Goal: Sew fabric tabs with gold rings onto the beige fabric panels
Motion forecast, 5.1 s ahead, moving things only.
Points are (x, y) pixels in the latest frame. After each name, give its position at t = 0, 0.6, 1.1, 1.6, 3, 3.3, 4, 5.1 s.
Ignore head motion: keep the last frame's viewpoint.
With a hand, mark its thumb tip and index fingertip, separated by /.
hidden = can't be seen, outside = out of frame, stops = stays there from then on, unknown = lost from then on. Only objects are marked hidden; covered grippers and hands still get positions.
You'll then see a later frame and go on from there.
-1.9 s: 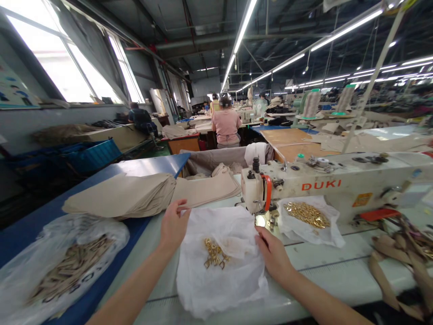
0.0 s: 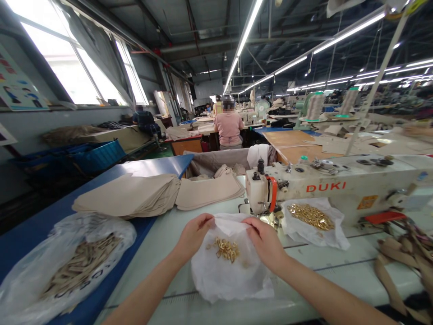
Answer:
white wrapping sheet with gold rings: (230, 257) (229, 265) (233, 266) (229, 259) (288, 232) (315, 219) (312, 213) (323, 216)
left hand: (214, 220)/(216, 224) (213, 260)/(217, 259) (214, 274)/(221, 268) (220, 248)/(224, 258) (284, 234)/(287, 230) (310, 242)/(307, 224) (320, 223)/(314, 213) (314, 236)/(324, 241)
right hand: (249, 229)/(240, 228) (252, 276)/(242, 245) (254, 252)/(244, 256) (240, 253)/(230, 252) (289, 236)/(283, 236) (314, 214)/(315, 215) unknown

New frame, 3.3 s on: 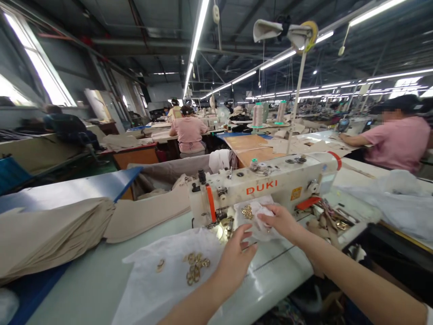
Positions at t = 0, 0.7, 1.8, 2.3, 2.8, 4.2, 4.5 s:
white wrapping sheet with gold rings: (258, 221) (261, 214) (268, 215) (266, 213) (265, 210) (268, 201) (268, 200)
left hand: (255, 246)/(253, 227) (267, 222)/(263, 214) (262, 236)/(269, 239) (264, 205)/(268, 206) (255, 219)/(254, 206) (252, 203)/(254, 200) (252, 200)/(253, 201)

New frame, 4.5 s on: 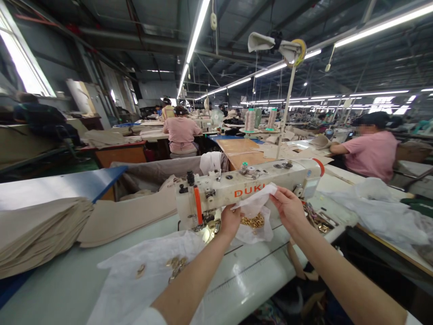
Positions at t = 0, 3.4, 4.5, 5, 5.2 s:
second white wrapping sheet with gold rings: (150, 274) (147, 298) (175, 287) (198, 281) (217, 263)
left hand: (241, 203)/(241, 205) (97, 299)/(101, 272) unknown
right hand: (273, 190)/(276, 189) (195, 322)/outside (214, 284)/(208, 247) (232, 276)/(219, 246) (245, 257)/(230, 238)

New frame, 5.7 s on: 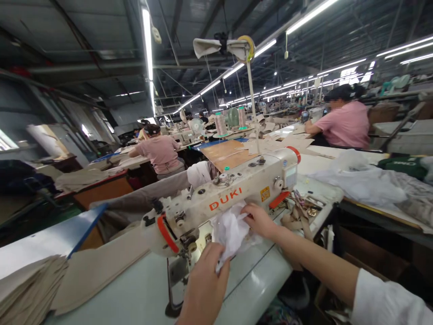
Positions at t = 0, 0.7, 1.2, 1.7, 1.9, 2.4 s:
second white wrapping sheet with gold rings: (231, 231) (238, 218) (244, 214) (244, 211) (246, 207) (259, 211)
left hand: (222, 258)/(227, 258) (241, 216)/(238, 217) (231, 246)/(233, 237) (240, 266)/(242, 252) (241, 267)/(243, 253) (236, 265)/(241, 252)
right hand: (247, 218)/(240, 220) (248, 227)/(238, 212) (250, 212)/(246, 207) (249, 208)/(255, 204) (254, 207)/(259, 200) (270, 211)/(268, 210)

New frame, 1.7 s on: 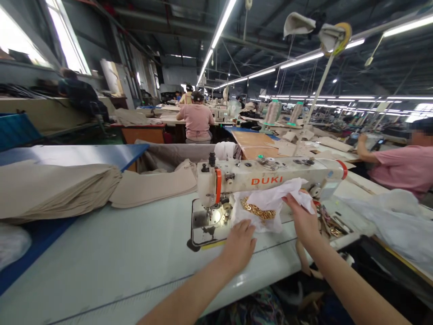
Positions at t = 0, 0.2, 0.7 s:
second white wrapping sheet with gold rings: (279, 196) (282, 193) (291, 202)
right hand: (287, 195)/(291, 194) (293, 196)/(298, 192) (305, 207)/(303, 206)

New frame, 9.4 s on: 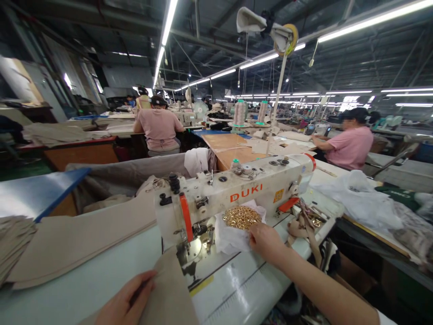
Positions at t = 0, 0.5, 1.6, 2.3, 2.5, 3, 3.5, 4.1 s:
beige fabric panel: (166, 298) outside outside stops
small gold ring: (250, 233) (238, 269) (173, 295) (177, 296) (177, 294) (173, 298) (174, 302) (173, 303)
small beige fabric tab: hidden hidden (167, 300) (171, 301) (173, 299) (171, 301) (171, 307) (167, 311)
left hand: (150, 281)/(155, 279) (149, 285)/(158, 280) (165, 301)/(169, 307) (167, 306)/(175, 309) (169, 305)/(177, 309) (172, 305)/(178, 310) (176, 305)/(173, 303) (174, 308)/(172, 308)
right hand: (256, 237)/(252, 241) (245, 268)/(241, 274) (177, 298)/(179, 300) (181, 295)/(179, 300) (183, 294)/(181, 294) (182, 300)/(173, 310) (172, 307)/(178, 300) (172, 305)/(179, 297)

